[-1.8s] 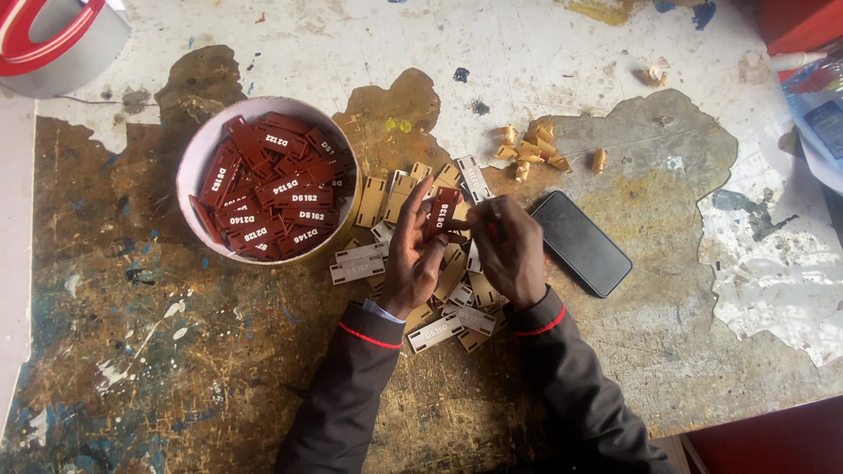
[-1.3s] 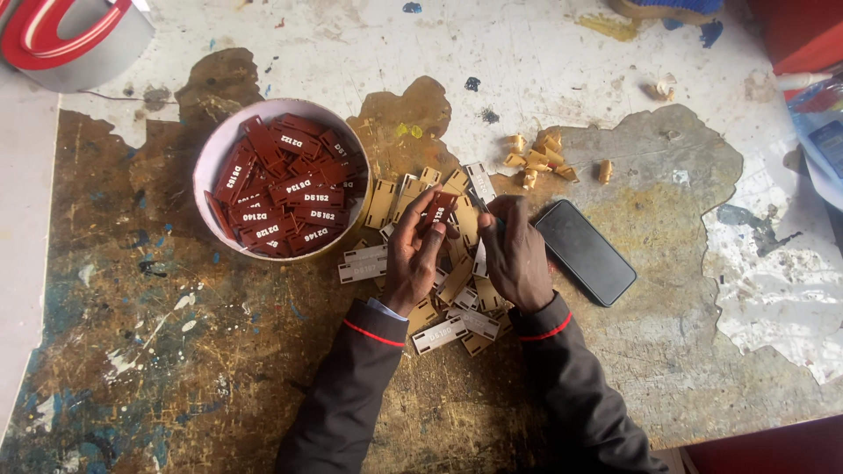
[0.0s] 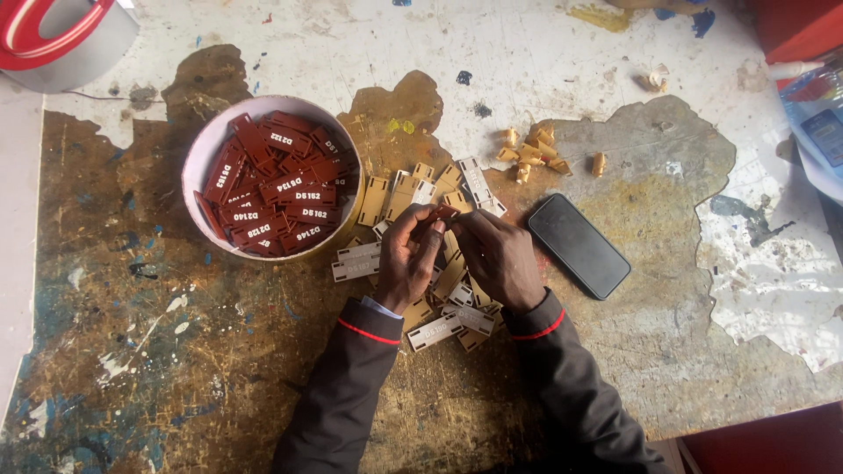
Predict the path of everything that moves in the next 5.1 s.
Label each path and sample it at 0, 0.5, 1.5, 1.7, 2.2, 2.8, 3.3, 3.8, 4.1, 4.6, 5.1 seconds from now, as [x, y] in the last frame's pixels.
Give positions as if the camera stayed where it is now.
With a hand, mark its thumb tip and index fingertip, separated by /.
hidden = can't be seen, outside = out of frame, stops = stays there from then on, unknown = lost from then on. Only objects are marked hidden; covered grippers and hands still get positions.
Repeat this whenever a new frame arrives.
left hand: [439, 216]/[448, 212] [442, 219]/[451, 212] [441, 219]/[449, 209] [443, 226]/[443, 208] [434, 217]/[436, 197] [440, 214]/[451, 212] stops

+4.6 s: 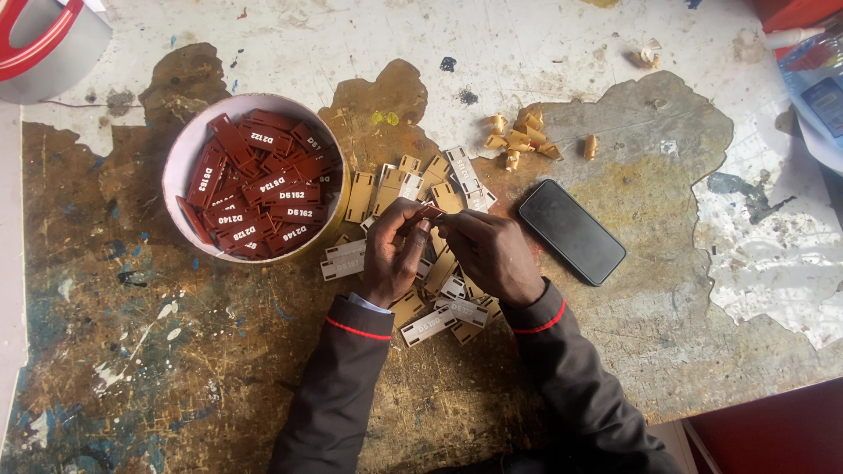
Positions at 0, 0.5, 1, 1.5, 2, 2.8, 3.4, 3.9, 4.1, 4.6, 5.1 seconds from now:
dark red tag marked D5 136: [424, 215] [423, 216] [413, 214] [403, 205] [394, 210] [409, 207] [448, 224] [437, 207] [438, 208] [446, 199] [447, 200]
teal and red utility knife: [454, 221] [453, 222] [458, 226] [504, 226] [493, 217] [494, 206] [508, 205] [506, 210] [504, 210] [513, 201] [513, 200]
left hand: [423, 219]/[434, 217] [426, 220]/[436, 213] [433, 224]/[429, 200] [418, 208]/[413, 199] [392, 206]/[403, 175] [420, 212]/[408, 175] [448, 239]/[463, 196] [445, 213]/[432, 182] [401, 186]/[402, 184] [408, 197]/[419, 174] [426, 213]/[429, 182]
right hand: [444, 231]/[436, 227] [444, 230]/[436, 223] [446, 228]/[436, 225] [510, 197]/[493, 195] [478, 213]/[489, 204] [462, 210]/[472, 194] [474, 199]/[488, 186] [471, 205]/[485, 187] [469, 203]/[484, 187] [480, 192]/[495, 180] [479, 191]/[495, 180]

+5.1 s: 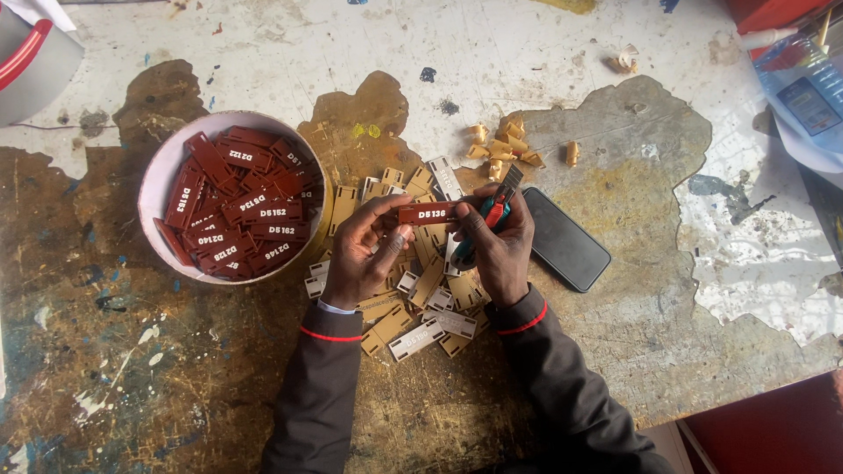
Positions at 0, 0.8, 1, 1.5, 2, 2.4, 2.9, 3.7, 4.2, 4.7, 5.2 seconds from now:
dark red tag marked D5 136: [429, 213] [426, 215] [434, 207] [438, 214] [457, 210] [450, 207] [324, 153] [245, 167] stops
teal and red utility knife: [494, 213] [493, 218] [500, 215] [503, 207] [522, 200] [520, 202] [518, 198] [484, 220] [486, 220] [423, 242] [463, 212]
dark red tag marked D5 140: hidden hidden hidden hidden hidden hidden [376, 214] [383, 209] [361, 205] [338, 214] [355, 215]
left hand: [407, 230]/[408, 198] [412, 227]/[406, 230] [390, 216]/[388, 230] [337, 207]/[421, 182] [372, 213]/[431, 190] [428, 230]/[423, 186] [321, 213]/[311, 169] [392, 217]/[384, 195] [363, 208]/[362, 185] [342, 208]/[336, 193] [364, 210]/[359, 178]
right hand: [460, 205]/[475, 194] [458, 210]/[474, 198] [467, 207]/[484, 197] [466, 208]/[480, 193] [485, 203]/[500, 190] [479, 202]/[495, 186] [480, 193]/[494, 184] [450, 212]/[462, 199] [449, 215]/[461, 198] [390, 254]/[398, 244] [446, 223]/[448, 208]

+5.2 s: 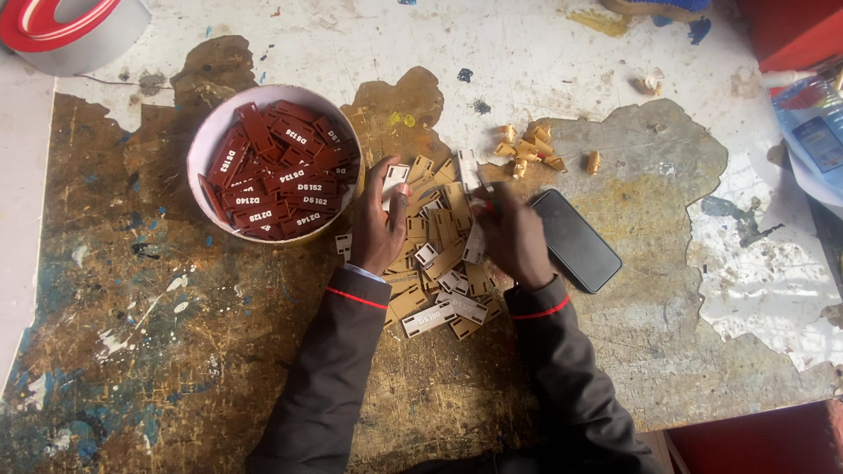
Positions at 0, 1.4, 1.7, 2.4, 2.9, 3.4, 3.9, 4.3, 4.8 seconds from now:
dark red tag marked D5 140: [394, 186] [418, 196] [420, 196] [418, 195] [420, 198] [420, 197] [421, 195] stops
left hand: [400, 185]/[398, 154] [429, 193]/[430, 190] [432, 195]/[434, 197] [430, 194]/[432, 197] [428, 195]/[432, 200] [428, 194]/[434, 198] stops
right hand: [473, 208]/[475, 195] [444, 204]/[441, 201] [446, 206]/[439, 206] [443, 205]/[436, 207] [444, 204]/[436, 208] [443, 206]/[435, 205] [443, 209]/[435, 206] [441, 207]/[435, 208] [446, 204]/[440, 202]

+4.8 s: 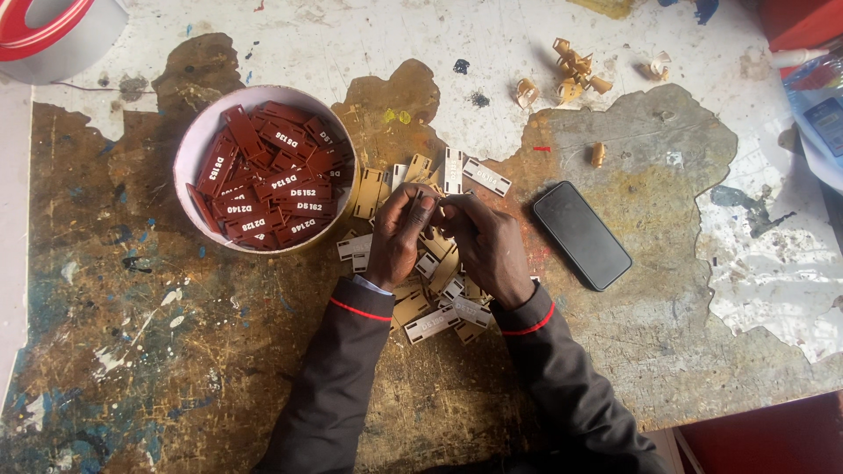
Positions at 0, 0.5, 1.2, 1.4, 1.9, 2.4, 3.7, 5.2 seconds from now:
teal and red utility knife: hidden hidden hidden hidden hidden hidden [469, 241] [566, 199]
dark red tag marked D5 140: [423, 198] [435, 202] [439, 200] [435, 200] [442, 201] [423, 200] [407, 195] [399, 188]
left hand: [428, 197]/[438, 198] [429, 201]/[451, 182] [433, 197]/[452, 184] [428, 194]/[447, 176] [437, 199]/[455, 182] [410, 186]/[429, 168] [398, 181]/[414, 167] [384, 178]/[401, 159]
right hand: [446, 209]/[439, 206] [453, 202]/[456, 210] [454, 205]/[470, 225] [450, 212]/[466, 226] [451, 209]/[454, 206] [439, 218]/[436, 230] [436, 222]/[438, 227] [555, 158]/[581, 146]

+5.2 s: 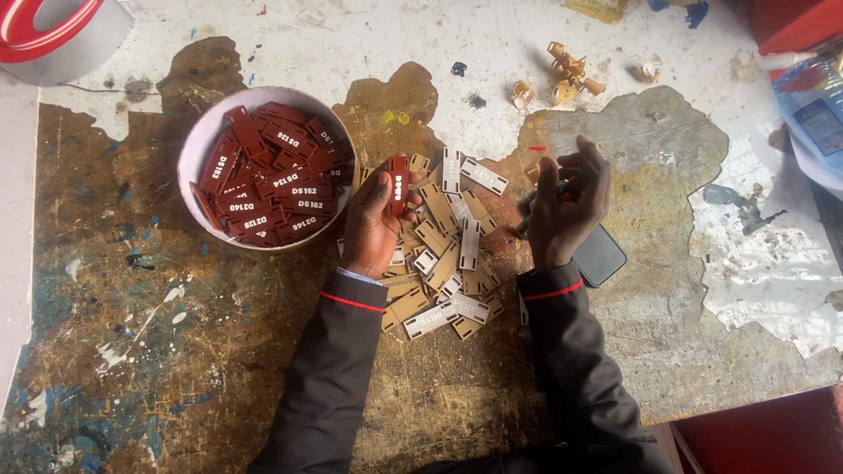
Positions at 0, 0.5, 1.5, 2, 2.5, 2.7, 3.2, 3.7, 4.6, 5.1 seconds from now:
teal and red utility knife: [560, 194] [546, 174] [515, 186] [448, 204] [449, 205] [449, 205] [449, 206] [449, 209] [470, 214] [566, 180]
dark red tag marked D5 140: [398, 186] [401, 188] [403, 183] [406, 181] [423, 192] [424, 193] [424, 193] [421, 188] stops
peeled strip of tan backing paper: hidden [557, 147] [575, 145] [575, 145] [575, 145] [575, 145] [575, 145] [575, 145] [575, 145] hidden
left hand: [384, 175]/[400, 157] [388, 177]/[404, 162] [398, 184]/[409, 164] [409, 199]/[409, 161] [418, 195]/[430, 173] [419, 194]/[434, 175] [424, 197]/[439, 176] [422, 195]/[429, 167] [437, 217]/[424, 168] [431, 208]/[420, 164]
right hand: [550, 154]/[574, 142] [520, 173]/[527, 153] [488, 184]/[509, 161] [438, 211]/[429, 181] [449, 207]/[449, 210] [450, 210]/[450, 209] [448, 209]/[448, 214] [446, 211]/[443, 214] [438, 221]/[442, 205] [527, 167]/[543, 151]

